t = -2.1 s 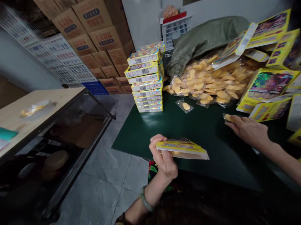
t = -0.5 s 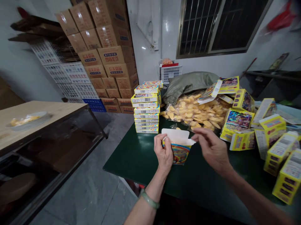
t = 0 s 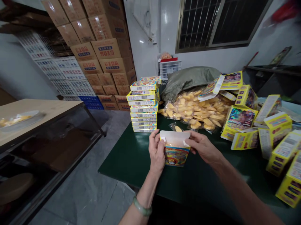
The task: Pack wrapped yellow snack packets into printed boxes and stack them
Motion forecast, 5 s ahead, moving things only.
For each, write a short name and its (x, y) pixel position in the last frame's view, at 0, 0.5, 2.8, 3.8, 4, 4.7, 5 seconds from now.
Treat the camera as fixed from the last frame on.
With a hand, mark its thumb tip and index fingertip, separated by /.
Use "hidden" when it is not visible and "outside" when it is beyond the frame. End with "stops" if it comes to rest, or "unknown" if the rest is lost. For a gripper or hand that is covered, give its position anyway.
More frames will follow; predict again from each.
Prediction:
yellow printed snack box: (175, 151) (174, 151) (187, 148) hidden hidden hidden (194, 149)
left hand: (162, 139)/(159, 131) (164, 138)/(166, 140) (179, 146)/(175, 140) unknown
right hand: (183, 141)/(179, 138) (186, 138)/(181, 138) outside outside outside outside outside

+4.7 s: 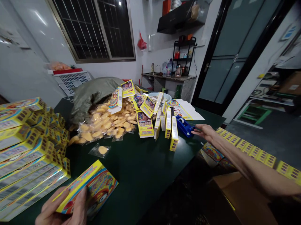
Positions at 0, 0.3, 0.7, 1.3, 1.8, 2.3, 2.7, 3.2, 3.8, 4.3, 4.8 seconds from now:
yellow printed snack box: hidden (93, 188) (111, 181) (116, 179) (119, 176) (112, 177) (48, 213) outside (8, 109) stops
yellow printed snack box: (145, 124) (145, 124) (145, 124) (145, 124) (145, 124) (145, 124) (145, 124) (145, 124) (145, 124) (139, 123) (91, 204)
piece of clear tape: hidden (194, 135) (168, 160) (90, 209) (90, 207) hidden hidden hidden hidden hidden hidden
right hand: (194, 126)/(194, 126) (191, 130)/(190, 132) (171, 161)/(175, 165) (87, 211)/(102, 215) (79, 214)/(107, 211) (93, 199)/(110, 206) (97, 214)/(109, 213) unknown

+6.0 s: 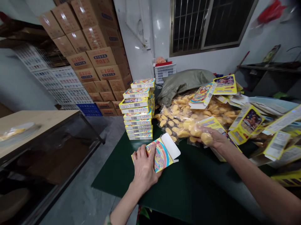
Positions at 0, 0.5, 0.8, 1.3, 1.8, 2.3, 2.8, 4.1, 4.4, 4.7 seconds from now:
yellow printed snack box: (158, 155) (164, 155) (163, 157) (167, 155) (167, 153) (170, 153) (170, 153) (168, 149) (163, 145) (165, 149)
bunch of wrapped yellow snack packets: (195, 131) (192, 141) (189, 148) (186, 147) (188, 141) (196, 136) (193, 142) (184, 144) (185, 140) (187, 136)
wrapped yellow snack packet: hidden hidden hidden (202, 154) (202, 154) (211, 148) (208, 154) (200, 165) stops
wrapped yellow snack packet: (207, 139) (202, 155) (199, 166) (200, 202) stops
left hand: (160, 167)/(155, 145) (166, 165)/(161, 145) (165, 169)/(163, 146) (169, 165)/(166, 144) (169, 164)/(166, 142) (171, 165)/(168, 143) (174, 165)/(168, 143) (173, 159)/(168, 140) (170, 155)/(162, 138) (169, 159)/(162, 141)

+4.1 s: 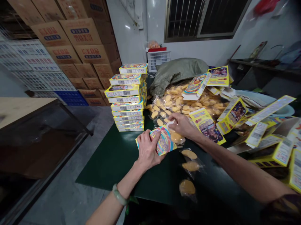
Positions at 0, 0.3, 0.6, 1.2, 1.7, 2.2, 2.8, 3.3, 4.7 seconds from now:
yellow printed snack box: (159, 141) (155, 138) (156, 141) (149, 139) (157, 145) (161, 149) (159, 150) (165, 156) (165, 187)
bunch of wrapped yellow snack packets: (175, 136) (178, 132) (180, 129) hidden hidden hidden hidden hidden hidden
wrapped yellow snack packet: (189, 154) (189, 154) (189, 154) (189, 154) (197, 139) (172, 138) (166, 140) hidden hidden
wrapped yellow snack packet: (191, 166) (191, 166) (191, 166) (191, 166) (191, 166) (191, 166) (194, 159) (188, 149) hidden
left hand: (164, 151)/(160, 132) (161, 148)/(153, 130) (160, 151)/(153, 133) (155, 150)/(142, 133) (160, 156)/(153, 138) (166, 160)/(159, 141) (162, 161)/(154, 142) (168, 168)/(163, 146) (154, 181)/(150, 171)

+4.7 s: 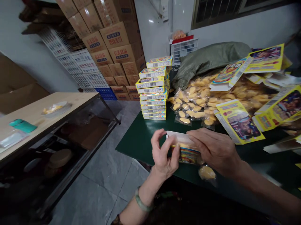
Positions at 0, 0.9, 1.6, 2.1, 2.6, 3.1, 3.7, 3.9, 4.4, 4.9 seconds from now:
yellow printed snack box: (184, 151) (193, 163) (194, 166) (189, 153) (188, 148) (181, 144) (178, 141) (180, 142) (183, 143) (183, 145)
wrapped yellow snack packet: (207, 173) hidden hidden (220, 160) (195, 138) (184, 137) hidden hidden hidden hidden
right hand: (194, 137)/(187, 138) (207, 162)/(198, 164) (233, 177)/(222, 171) (225, 166)/(220, 164) (200, 136)/(197, 138) (191, 141)/(184, 137) (208, 134)/(204, 129) (196, 131)/(192, 132) (196, 134)/(192, 136) (195, 138)/(193, 136)

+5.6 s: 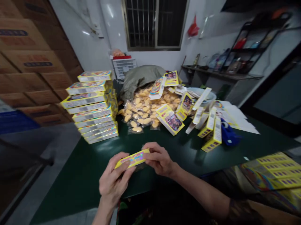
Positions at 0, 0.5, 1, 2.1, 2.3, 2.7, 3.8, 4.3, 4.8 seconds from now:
yellow printed snack box: (133, 161) (134, 153) (133, 152) (132, 156) (132, 158) (128, 156) (131, 159) (76, 123) (84, 80)
piece of clear tape: hidden hidden (239, 132) (209, 151) (154, 160) (130, 158) hidden hidden hidden
left hand: (132, 166)/(133, 162) (130, 151)/(130, 148) (130, 150)/(130, 147) (129, 155)/(129, 152) (130, 158)/(124, 155) (127, 159)/(122, 155) (124, 162)/(124, 150) (38, 120)/(37, 120) (64, 64)/(55, 64)
right hand: (147, 163)/(142, 158) (240, 129)/(235, 129) (236, 127)/(239, 132) (216, 155)/(213, 152) (157, 156)/(155, 141) (129, 156)/(142, 134) (131, 163)/(135, 156) (138, 167)/(137, 159) (137, 169)/(134, 164)

